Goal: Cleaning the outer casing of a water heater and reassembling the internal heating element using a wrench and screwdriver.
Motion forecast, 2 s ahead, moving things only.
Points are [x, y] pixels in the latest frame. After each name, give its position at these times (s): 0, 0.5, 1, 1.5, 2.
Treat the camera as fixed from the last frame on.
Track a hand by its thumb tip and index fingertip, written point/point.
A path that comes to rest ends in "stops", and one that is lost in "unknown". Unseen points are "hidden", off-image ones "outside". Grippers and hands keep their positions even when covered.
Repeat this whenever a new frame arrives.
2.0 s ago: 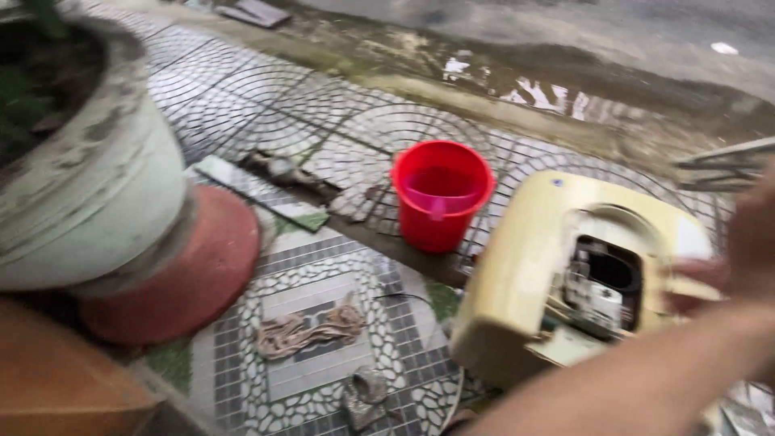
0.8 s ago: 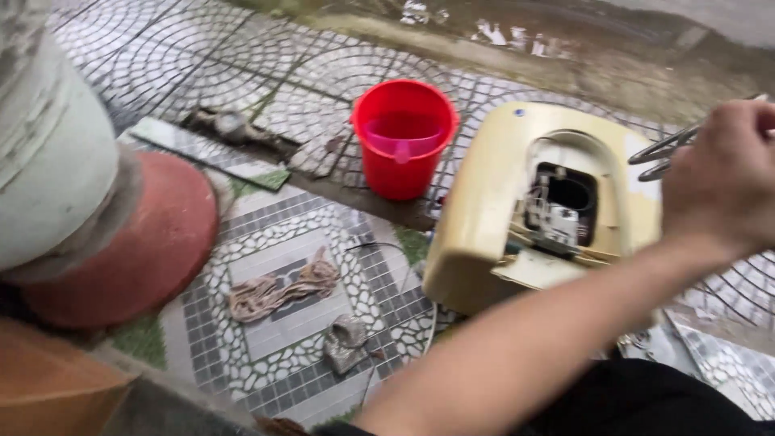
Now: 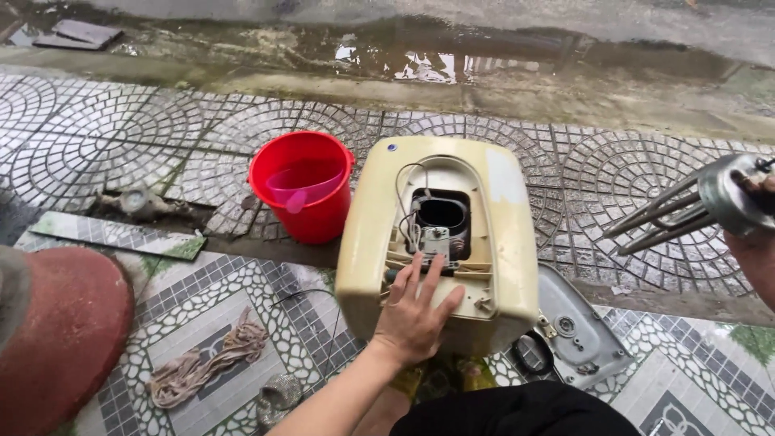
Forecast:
cream water heater: [438, 242] [467, 233] [450, 189] [445, 161] [450, 155]
metal heating element: [714, 203] [711, 196] [697, 193] [686, 185] [656, 163]
left hand: [435, 316]/[461, 290] [478, 288]/[495, 272] [469, 233]/[472, 189] [470, 152]/[463, 125] [480, 144]/[469, 115]
right hand: [762, 196]/[747, 182] [755, 180]/outside [723, 207]/[755, 178] [723, 173]/[763, 126] [677, 150]/[720, 107]

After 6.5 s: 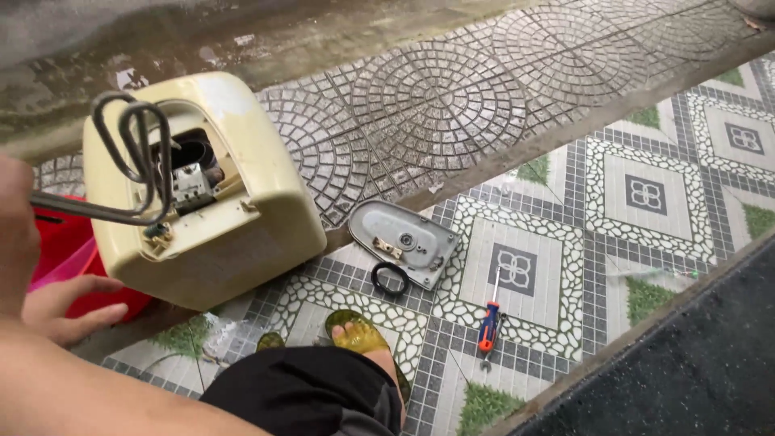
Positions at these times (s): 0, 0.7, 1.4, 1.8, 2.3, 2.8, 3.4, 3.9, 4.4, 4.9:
metal heating element: [109, 176] [130, 169] [150, 167] [162, 139] [135, 154] [110, 175] [104, 161] [134, 166] [118, 153] [73, 145]
orange and blue screwdriver: [489, 322] [489, 322] [489, 322] [489, 322] [489, 322] [478, 313] [455, 287] [455, 285] [432, 216] [320, 207]
left hand: [128, 312]/[123, 285] [30, 183]/[52, 165] [147, 141]/[150, 144] [150, 123]/[161, 135] [112, 146]/[122, 145] [89, 158]/[89, 160] [87, 161]/[96, 169] [106, 161]/[120, 161] [94, 149]/[111, 147] [50, 130]/[67, 142]
right hand: [420, 9]/outside [17, 187]/[23, 145] [142, 150]/[137, 82] [278, 101]/[281, 67] [517, 311]/[523, 308] [485, 326]/[498, 329] [501, 336]/[508, 328] [452, 287]/[468, 293] [431, 210]/[435, 216] [209, 184]/[218, 175]

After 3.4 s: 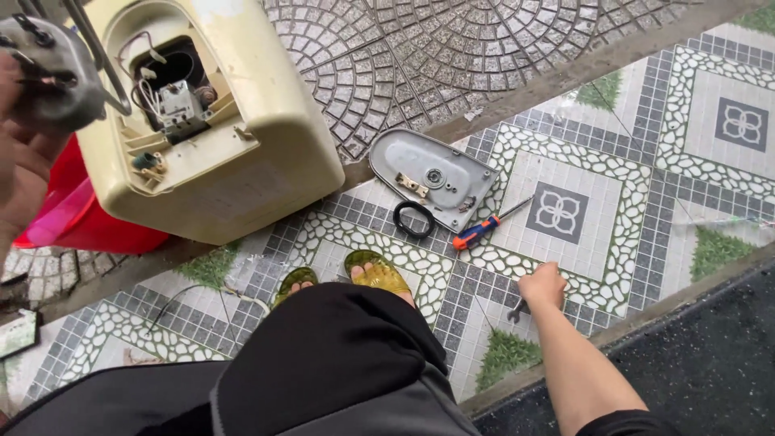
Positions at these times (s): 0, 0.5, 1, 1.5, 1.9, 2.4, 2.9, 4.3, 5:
cream water heater: [206, 121] [206, 121] [206, 121] [206, 121] [206, 121] [206, 121] [196, 122] [127, 219] [127, 219]
metal heating element: [51, 67] [66, 67] [34, 47] outside outside outside outside outside outside
orange and blue screwdriver: [484, 226] [484, 225] [463, 143] [327, 128] [135, 107] [195, 174] stops
small steel wrench: [519, 306] hidden hidden hidden hidden [269, 63] hidden hidden outside
left hand: [20, 64]/[50, 78] [22, 59]/[47, 61] outside/[27, 40] outside outside outside outside outside outside
right hand: [531, 281]/[541, 274] [480, 226]/[498, 233] [461, 137]/[466, 145] [194, 101]/[205, 90] [186, 159]/[184, 133] [270, 58]/[298, 56] [230, 122]/[286, 74] [231, 137]/[263, 133] outside

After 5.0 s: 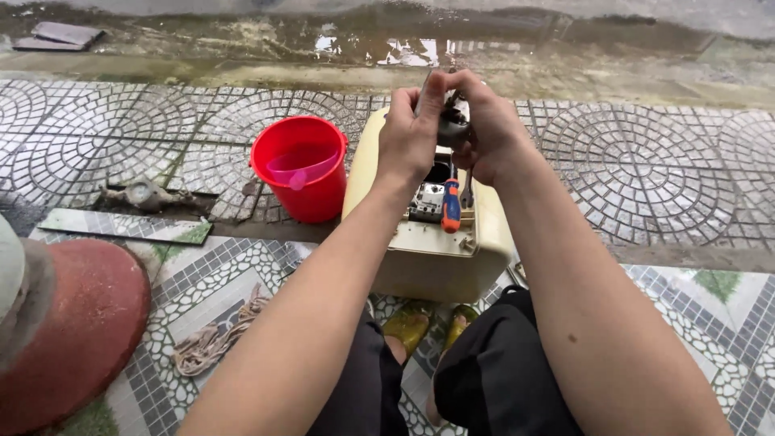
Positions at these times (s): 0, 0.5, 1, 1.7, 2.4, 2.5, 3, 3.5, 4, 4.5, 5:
metal heating element: [448, 115] [452, 108] [455, 103] [466, 108] [482, 99] [480, 99] [471, 104] [481, 110] [482, 120] [484, 121] [476, 130]
small steel wrench: [467, 188] hidden hidden hidden [449, 171] [444, 157] [413, 73] [458, 96] [456, 113] [461, 116] [443, 109]
right hand: [438, 77]/[449, 104] [455, 81]/[454, 92] [466, 71]/[462, 88] [480, 82]/[479, 95] [498, 68]/[499, 82] [495, 69]/[500, 82] [477, 83]/[480, 88] [490, 94]/[492, 94] [498, 93]/[489, 100] [497, 90]/[489, 98] [494, 86]/[477, 108]

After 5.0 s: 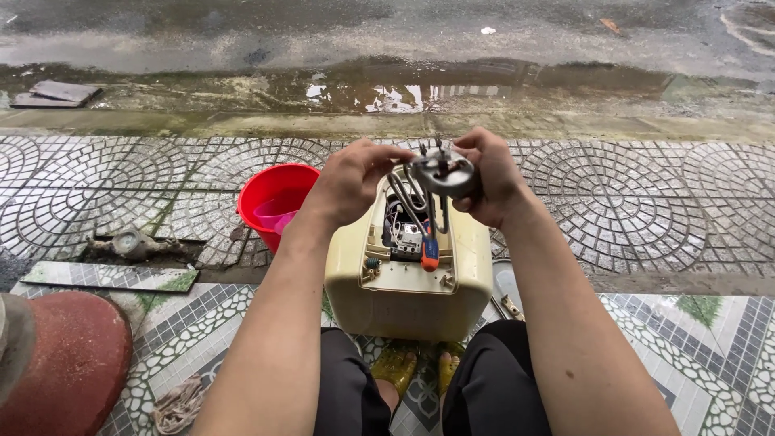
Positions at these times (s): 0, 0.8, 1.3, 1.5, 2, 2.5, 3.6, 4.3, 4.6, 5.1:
metal heating element: [441, 178] [443, 171] [442, 173] [442, 174] [444, 177] [449, 175] [429, 177] [423, 177] stops
small steel wrench: [409, 160] [418, 149] [411, 159] [415, 160] [417, 164] [426, 162] [401, 139] [414, 156] stops
left hand: [388, 164]/[414, 153] [392, 160]/[413, 146] [392, 164]/[414, 154] [392, 167]/[413, 156] [390, 172]/[410, 161] [399, 171]/[418, 158] [420, 173]/[413, 150] [411, 167]/[400, 156] [412, 165]/[400, 153] [418, 168]/[406, 157]
right hand: [453, 139]/[441, 158] [424, 155]/[436, 161] [422, 155]/[435, 160] [431, 154]/[439, 160] [432, 161]/[440, 164] [443, 157]/[447, 159] [449, 158]/[427, 157] [435, 161]/[422, 164] stops

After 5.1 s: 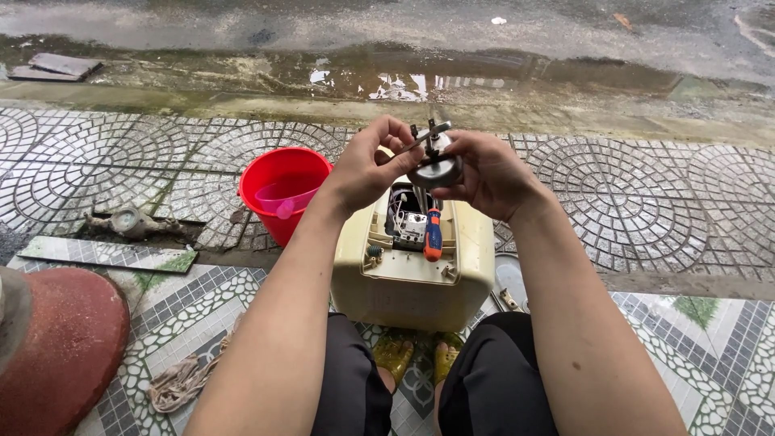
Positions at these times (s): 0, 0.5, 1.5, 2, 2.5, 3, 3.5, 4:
metal heating element: [431, 162] [428, 163] [427, 162] [425, 158] [435, 163] [441, 157] [448, 160] [453, 161]
left hand: [428, 154]/[417, 143] [425, 151]/[413, 141] [416, 147]/[415, 142] [412, 147]/[413, 139] [404, 132]/[406, 132] [413, 143]/[413, 138] [414, 144]/[415, 141] [419, 150]/[422, 142]
right hand: [446, 146]/[430, 146] [439, 147]/[432, 148] [430, 145]/[425, 148] [436, 143]/[423, 144] [441, 153]/[437, 154] [449, 145]/[450, 150] [440, 143]/[444, 151] [443, 135]/[452, 145]

